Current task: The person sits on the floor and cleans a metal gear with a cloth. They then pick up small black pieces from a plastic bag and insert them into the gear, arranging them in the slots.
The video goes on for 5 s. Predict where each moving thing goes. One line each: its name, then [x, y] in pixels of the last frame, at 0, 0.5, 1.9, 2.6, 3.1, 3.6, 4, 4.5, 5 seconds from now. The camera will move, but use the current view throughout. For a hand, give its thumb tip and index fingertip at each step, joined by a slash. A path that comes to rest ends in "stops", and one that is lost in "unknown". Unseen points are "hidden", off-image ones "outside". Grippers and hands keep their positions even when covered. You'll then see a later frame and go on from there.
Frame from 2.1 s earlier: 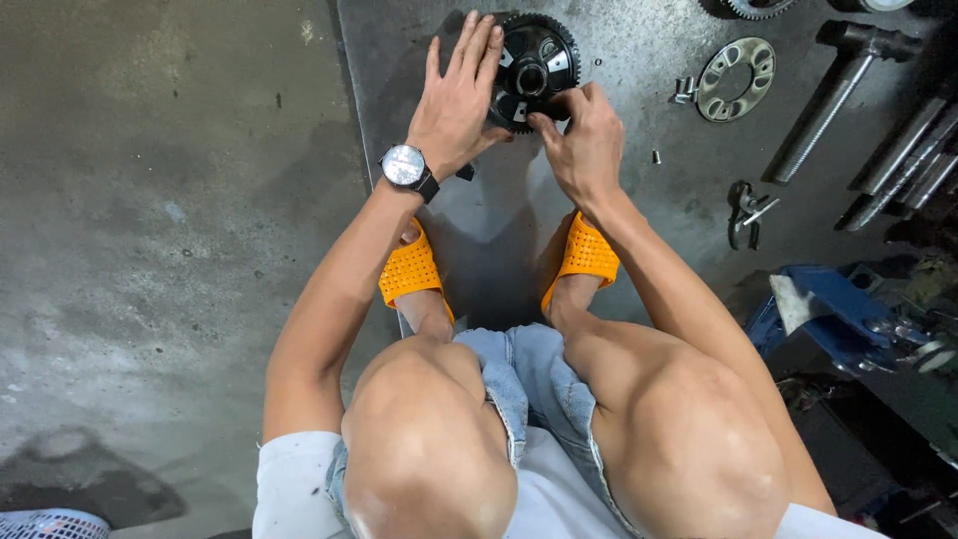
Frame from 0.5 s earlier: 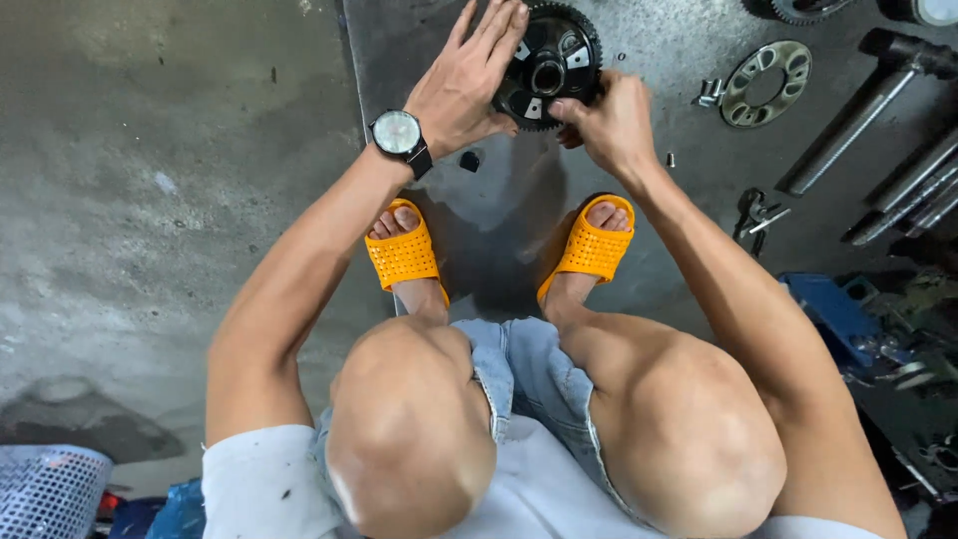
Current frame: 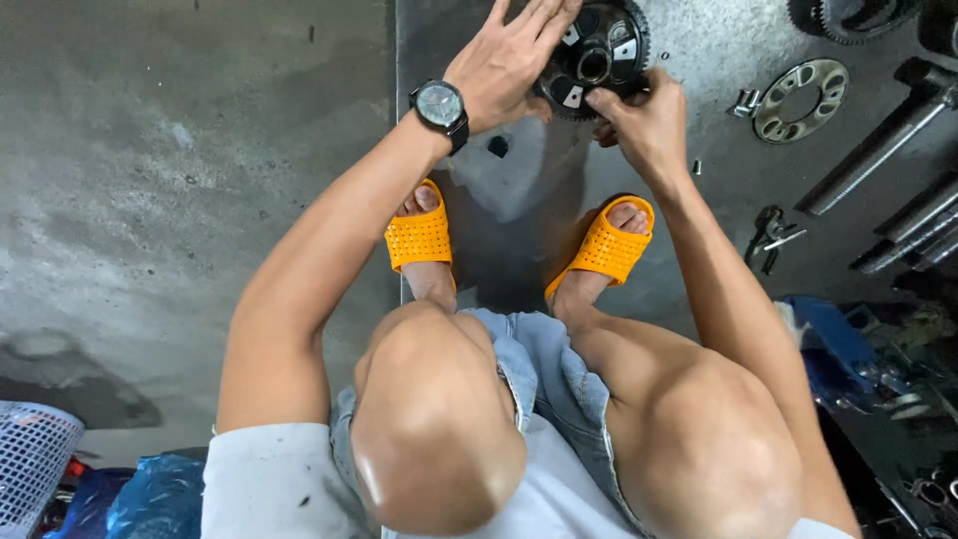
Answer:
left hand: [549, 107]/outside [576, 104]/outside [574, 119]/outside [584, 114]/outside [572, 120]/outside [575, 80]/outside [580, 80]/outside [500, 113]/[495, 71] [457, 112]/[456, 87]
right hand: [595, 86]/[616, 94] [494, 167]/[503, 146] [602, 90]/[633, 79] [604, 69]/[627, 71] [607, 72]/[621, 79] [614, 70]/[630, 76] [618, 71]/[629, 75] outside outside

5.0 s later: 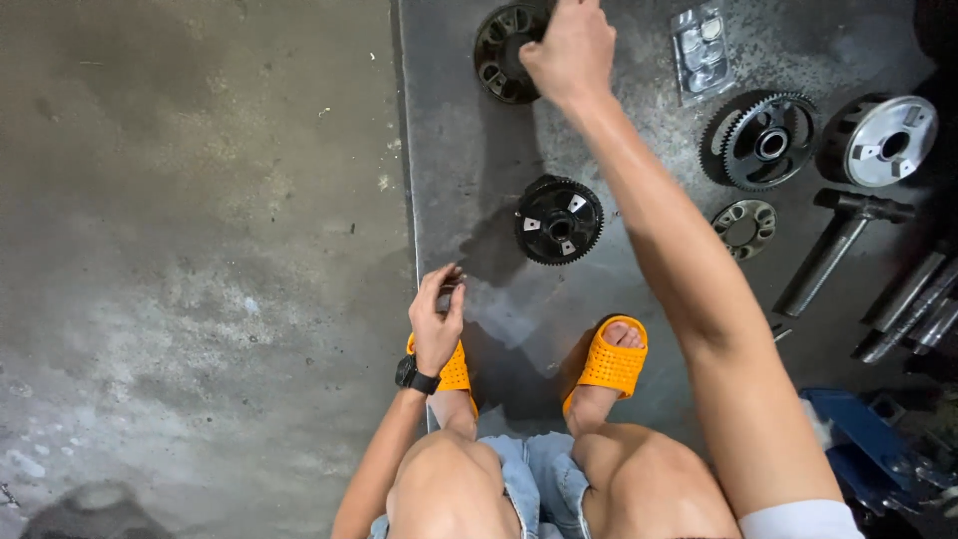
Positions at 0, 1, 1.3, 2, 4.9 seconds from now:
black ring plate: [513, 52] [556, 295] [562, 289] [569, 240] hidden
left hand: [459, 285]/[457, 268] [528, 307]/[527, 302] [532, 294]/[529, 291] [552, 225]/[529, 211] unknown
right hand: [539, 44]/[555, 1] [612, 302]/[608, 291] [601, 295]/[601, 293] [599, 259]/[611, 262] outside

